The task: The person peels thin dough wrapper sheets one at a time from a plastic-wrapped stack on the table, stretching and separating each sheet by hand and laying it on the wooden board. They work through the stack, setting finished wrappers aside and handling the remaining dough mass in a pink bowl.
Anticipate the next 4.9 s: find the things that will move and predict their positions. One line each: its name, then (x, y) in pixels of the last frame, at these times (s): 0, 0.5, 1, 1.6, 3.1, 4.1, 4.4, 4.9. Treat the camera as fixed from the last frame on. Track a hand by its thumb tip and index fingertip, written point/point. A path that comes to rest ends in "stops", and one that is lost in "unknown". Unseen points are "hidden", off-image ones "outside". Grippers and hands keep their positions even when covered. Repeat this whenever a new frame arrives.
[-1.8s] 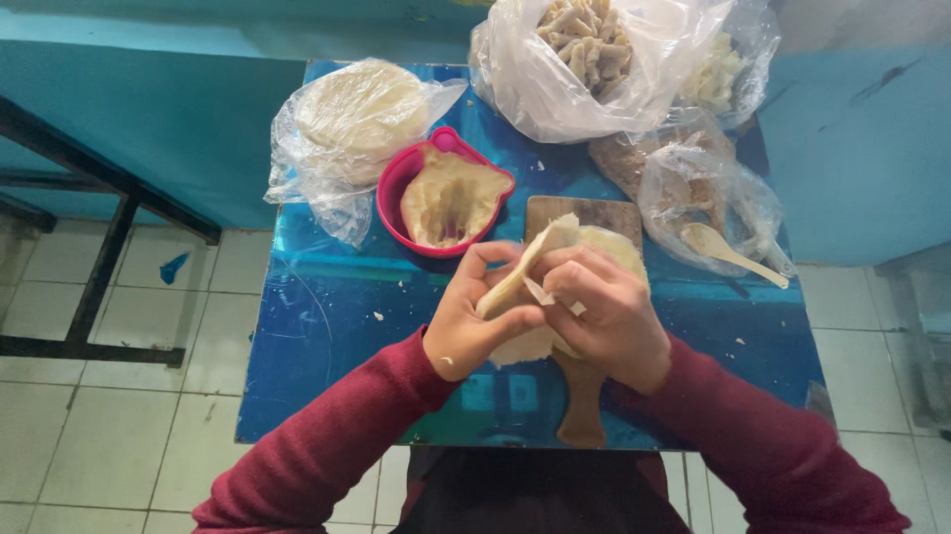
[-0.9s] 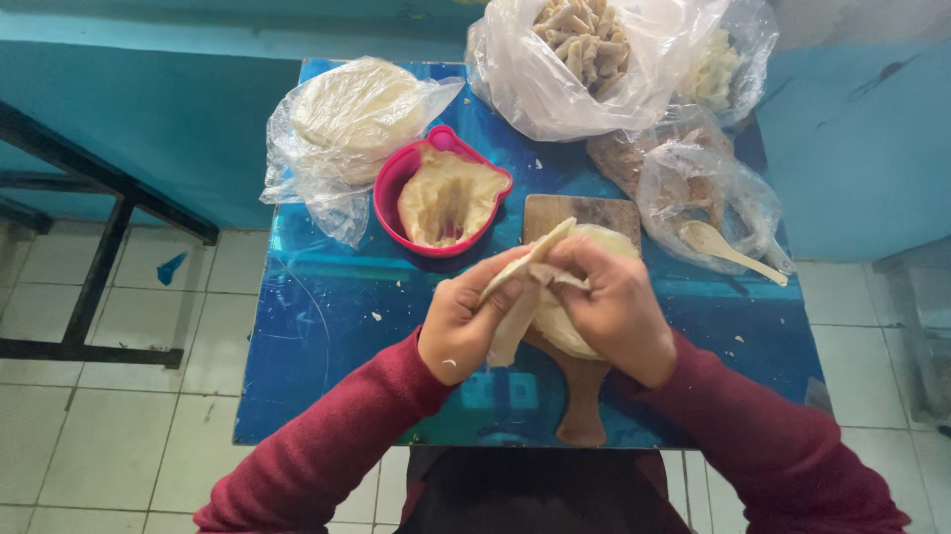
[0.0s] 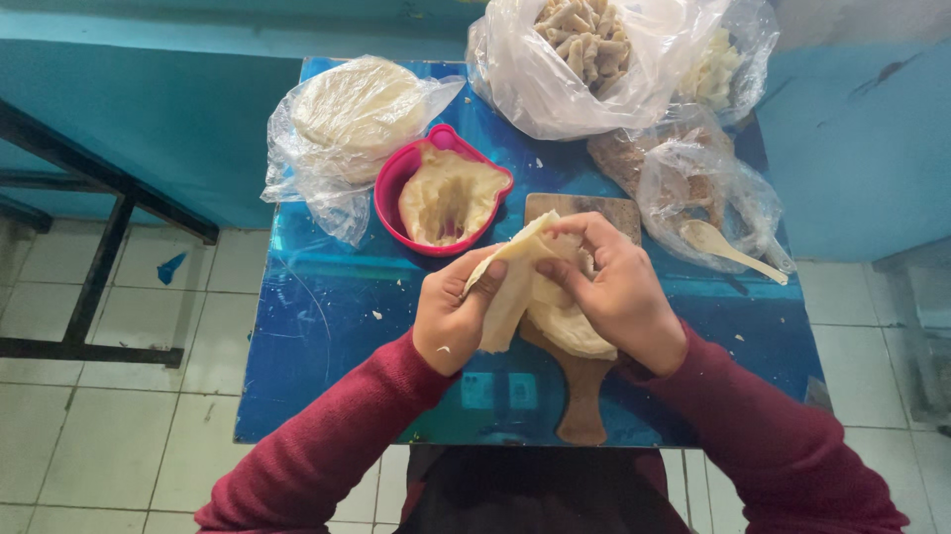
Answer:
stack of dough wrappers: (510, 279) (503, 271) (508, 270) (509, 282) (491, 293) (428, 221) (434, 221) (436, 223)
thin round dough wrapper: (553, 255) (552, 259) (561, 264) (551, 262) (579, 283) (581, 282) (582, 284) (568, 291)
left hand: (500, 267)/(519, 251) (490, 263)/(511, 249) (493, 273)/(507, 264) (511, 280)/(514, 259) (470, 259)/(472, 237) (389, 212)/(399, 186) (398, 211)/(407, 185) (399, 211)/(408, 184)
right hand: (542, 265)/(557, 243) (540, 273)/(544, 245) (560, 244)/(568, 252) (525, 280)/(547, 244) (583, 235)/(581, 239) (601, 237)/(604, 238) (602, 276)/(598, 223) (589, 291)/(559, 219)

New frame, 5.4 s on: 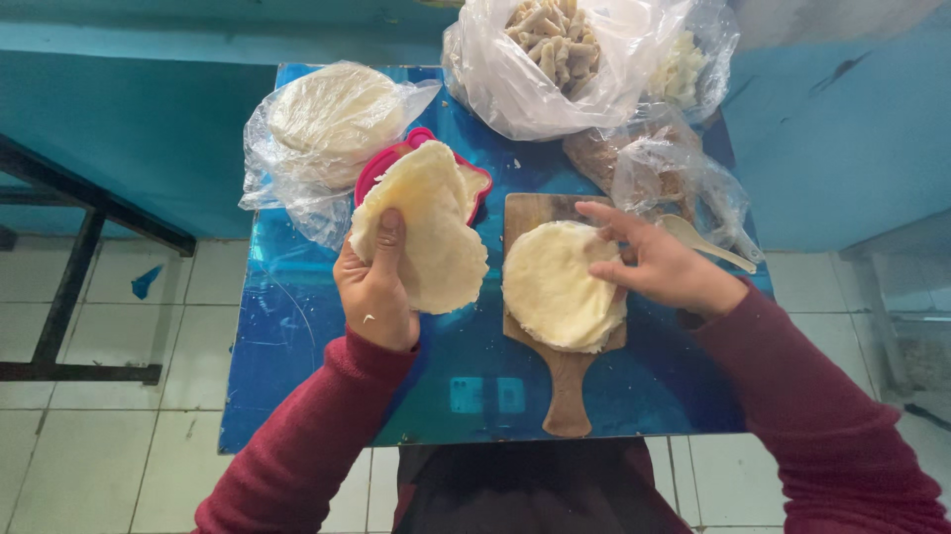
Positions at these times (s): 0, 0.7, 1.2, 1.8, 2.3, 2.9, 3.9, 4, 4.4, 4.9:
stack of dough wrappers: (422, 228) (429, 232) (503, 204) (544, 209) (556, 215) (559, 221) (562, 230) stops
thin round dough wrapper: (563, 283) (561, 287) (594, 296) stops
left hand: (389, 215)/(399, 190) (393, 217)/(408, 188) (451, 195)/(492, 170) (511, 232)/(536, 190) (539, 287)/(510, 188) (549, 286)/(509, 191) (561, 285)/(511, 193) (553, 284)/(504, 193) (547, 286)/(501, 200) (563, 279)/(512, 193)
right hand: (593, 274)/(577, 203) (584, 338)/(584, 310) (591, 309)/(589, 298) (544, 283)/(553, 259) (565, 280)/(573, 258) (578, 273)/(575, 260) (576, 278)/(568, 278) (581, 269)/(575, 270) (577, 249)/(576, 240) (570, 257)/(571, 244)

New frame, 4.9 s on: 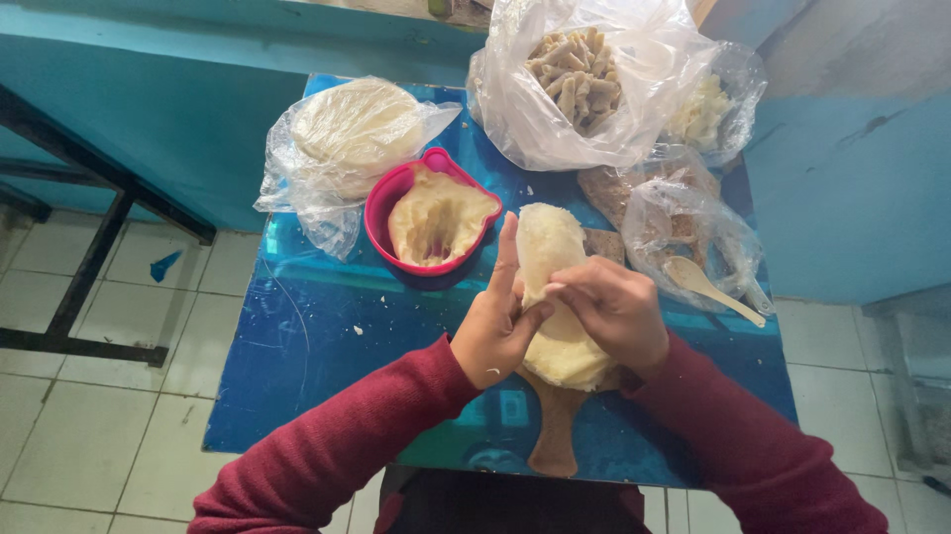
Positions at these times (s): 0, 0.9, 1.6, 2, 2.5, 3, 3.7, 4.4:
stack of dough wrappers: (548, 264) (552, 265) (544, 258) (556, 292) (456, 293) (352, 315) (360, 329) (355, 348)
thin round dough wrapper: (553, 291) (561, 287) (559, 277) (594, 264) (723, 237) (553, 321) (553, 332) (532, 342)
left hand: (547, 313)/(502, 221) (540, 317)/(548, 261) (535, 298)/(538, 248) (535, 298)/(549, 260) (415, 288)/(437, 250) (290, 320)/(333, 283) (296, 331)/(344, 294) (288, 349)/(338, 310)
right hand: (554, 292)/(556, 278) (565, 303)/(555, 284) (543, 293)/(560, 252) (600, 219)/(613, 219) (711, 184)/(713, 191) (568, 288)/(569, 274) (584, 323)/(573, 272) (560, 328)/(571, 317)

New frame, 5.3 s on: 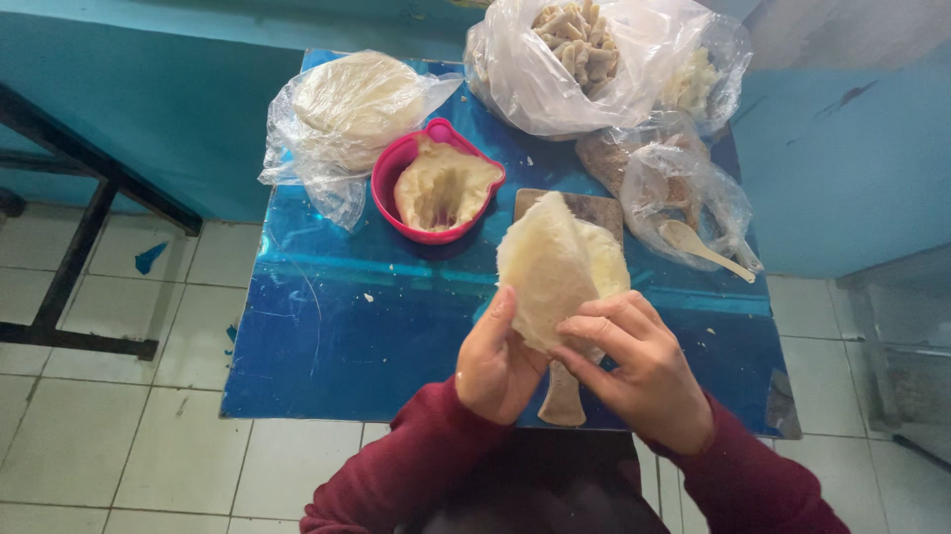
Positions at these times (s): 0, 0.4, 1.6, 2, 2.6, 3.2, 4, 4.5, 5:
stack of dough wrappers: (547, 273) (554, 279) (567, 285) (581, 341) (577, 366) (568, 365) (507, 362) (352, 323) (366, 316)
thin round dough wrapper: hidden hidden (574, 309) (602, 304) (596, 320) (623, 338) (640, 298) (595, 275) (566, 279)
left hand: (500, 284)/(549, 255) (556, 352)/(537, 255) (568, 326)/(559, 269) (567, 329)/(574, 287) (561, 319)/(570, 314) (557, 325)/(562, 326) (450, 330)/(476, 314) (282, 324)/(326, 288) (297, 314)/(341, 282)
right hand: (560, 357)/(566, 330) (581, 343)/(581, 325) (592, 301)/(597, 284) (604, 300)/(606, 281) (574, 336)/(580, 304) (610, 307)/(606, 302) (710, 235)/(686, 237) (657, 209)/(630, 218) (590, 258)/(584, 231)

